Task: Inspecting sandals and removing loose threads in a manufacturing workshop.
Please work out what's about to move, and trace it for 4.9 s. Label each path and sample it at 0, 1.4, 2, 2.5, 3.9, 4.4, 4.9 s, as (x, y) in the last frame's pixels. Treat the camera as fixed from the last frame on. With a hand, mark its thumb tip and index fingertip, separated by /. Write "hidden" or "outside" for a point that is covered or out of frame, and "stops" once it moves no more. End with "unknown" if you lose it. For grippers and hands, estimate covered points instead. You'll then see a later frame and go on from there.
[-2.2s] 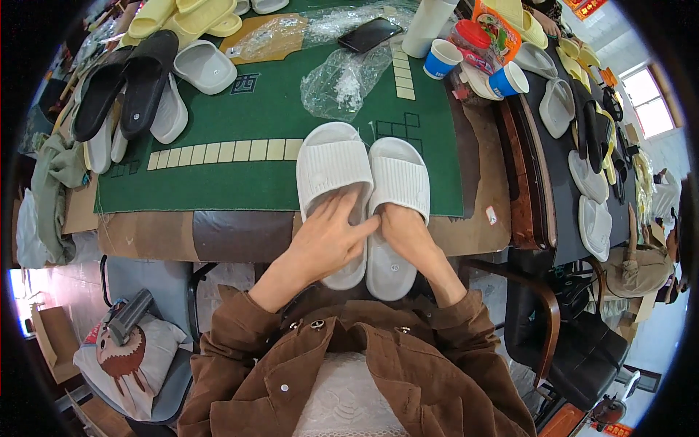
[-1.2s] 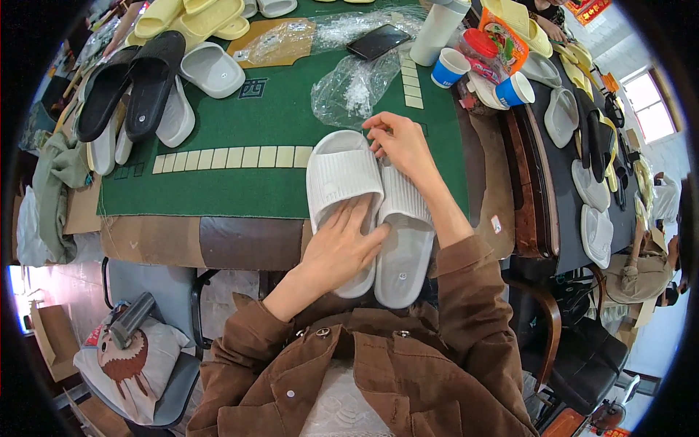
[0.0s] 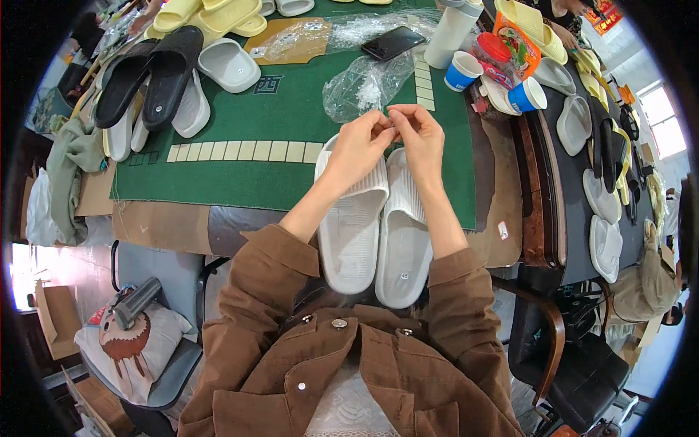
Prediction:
left hand: (392, 131)/(388, 131) (377, 128)/(376, 127) (372, 133)/(369, 132) (369, 130)/(367, 132) (366, 128)/(367, 127) (360, 123)/(366, 117) (372, 129)/(377, 123)
right hand: (394, 113)/(390, 111) (397, 118)/(395, 118) (393, 126)/(390, 118) (402, 123)/(400, 121) (393, 123)/(393, 123) (398, 124)/(398, 120) (403, 117)/(397, 112)

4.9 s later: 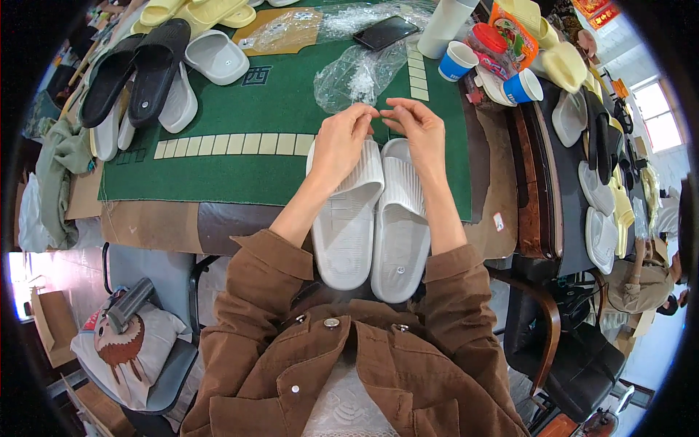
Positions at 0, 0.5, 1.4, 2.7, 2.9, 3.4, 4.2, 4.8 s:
light grey slide sandal, left foot: (346, 208) (346, 208) (308, 209) (307, 206) (288, 203) (215, 178) stops
light grey slide sandal, right foot: (401, 222) (401, 222) (382, 213) (379, 212) (356, 209) (273, 177) stops
yellow slide sandal, left foot: hidden hidden (557, 61) (579, 70) (612, 115) (407, 205) stops
yellow slide sandal, right foot: hidden hidden (571, 58) (568, 53) (599, 62) (366, 147) stops
blue and white paper cup: (522, 87) (522, 87) (522, 87) (522, 87) (522, 87) (522, 87) (519, 123) (502, 74)
left hand: (365, 119)/(370, 113) (382, 131)/(380, 119) (344, 201)/(373, 155) (338, 201)/(372, 154) (312, 191)/(352, 150) (231, 152)/(266, 120) (231, 155)/(263, 122) (234, 157)/(266, 121)
right hand: (397, 107)/(390, 101) (402, 104)/(395, 94) (583, 161)/(582, 156) (594, 87)/(591, 89) (618, 152)/(614, 148) (485, 226)/(478, 227) (514, 144)/(538, 122) (503, 74)/(511, 49)

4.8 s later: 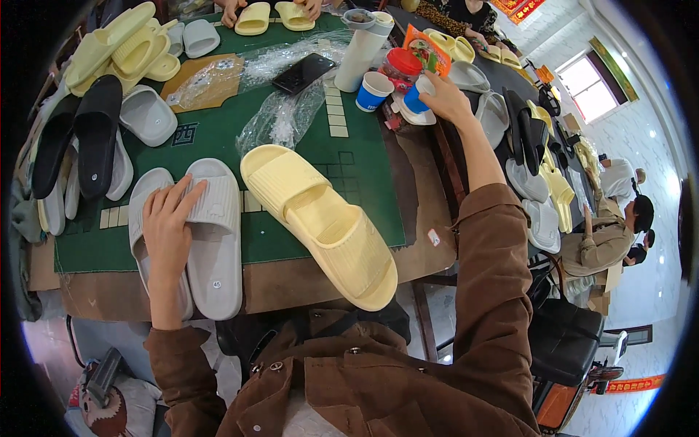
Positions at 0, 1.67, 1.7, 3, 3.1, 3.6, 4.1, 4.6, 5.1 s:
light grey slide sandal, left foot: (159, 243) (159, 243) (159, 243) (153, 252) (141, 259) (41, 209) (42, 205) (41, 187) (39, 176)
light grey slide sandal, right foot: (214, 237) (214, 237) (214, 237) (204, 244) (192, 254) (68, 181) (79, 192) (75, 182) (72, 175)
left hand: (174, 222)/(198, 183) (174, 221)/(196, 183) (174, 221)/(197, 182) (201, 256)/(183, 234) (184, 264)/(170, 244) (63, 199)/(55, 185) (78, 200)/(67, 190) (71, 186)/(68, 179) (67, 180)/(64, 176)
right hand: (420, 95)/(427, 68) (383, 126)/(385, 129) (384, 126)/(385, 128) (453, 293)/(418, 297) (449, 270)/(416, 274) (422, 226)/(398, 236) (397, 195)/(378, 207) (393, 202)/(377, 212) (390, 207)/(376, 217)

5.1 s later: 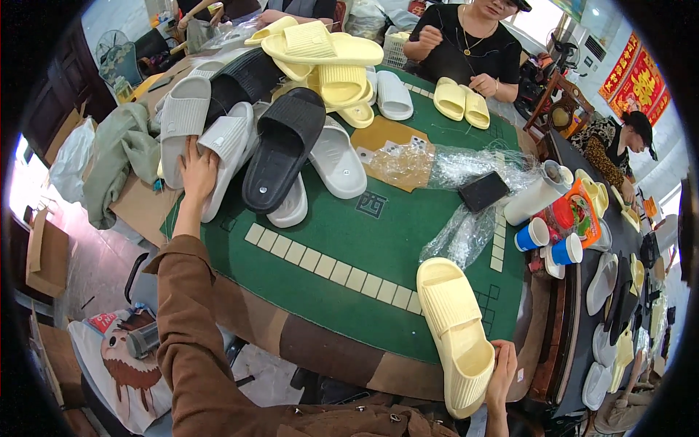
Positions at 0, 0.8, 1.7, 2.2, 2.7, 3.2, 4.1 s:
yellow slide sandal, left foot: (463, 356) (463, 356) (463, 384) (485, 408) (440, 354) (421, 349) (422, 352)
yellow slide sandal, right foot: (450, 309) (450, 309) (454, 318) (491, 338) (493, 342) (460, 344) (468, 364)
left hand: (212, 154)/(209, 147) (201, 161)/(204, 147) (455, 311)/(468, 296) (485, 309)/(493, 293) (414, 347)/(424, 310) (399, 347)/(435, 325) (445, 411)/(447, 410)
right hand: (506, 344)/(492, 346) (537, 351)/(524, 347) (464, 406)/(478, 386) (529, 390)/(513, 388) (474, 376)/(462, 367) (479, 345)/(498, 317) (492, 406)/(489, 399)

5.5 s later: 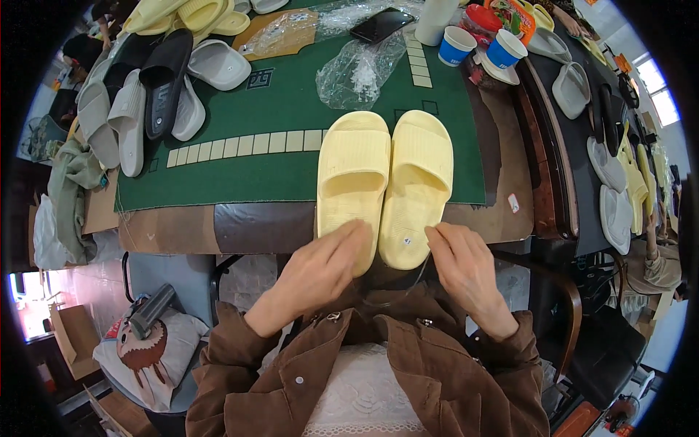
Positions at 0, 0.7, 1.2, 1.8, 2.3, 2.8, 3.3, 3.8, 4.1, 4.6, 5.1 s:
thin clear plastic tie: (421, 273) hidden hidden hidden hidden (393, 122) (382, 119) (372, 112) (380, 96) (384, 91) (385, 88)
left hand: (347, 261)/(362, 229) (408, 189)/(370, 195) (411, 201)/(368, 193) (404, 192)/(376, 195) (404, 184)/(378, 195) (403, 184)/(377, 197) (405, 190)/(380, 197) (402, 192)/(378, 192) (389, 174)/(377, 165) (380, 96)/(379, 99) (378, 96)/(378, 98)
right hand: (438, 254)/(433, 230) (403, 199)/(407, 170) (393, 226)/(402, 165) (406, 186)/(399, 179) (428, 116)/(422, 115) (401, 113)/(402, 111) (382, 108)/(383, 109) (379, 105)/(379, 105) (391, 88)/(388, 87) (395, 90)/(387, 87) (400, 88)/(390, 84)

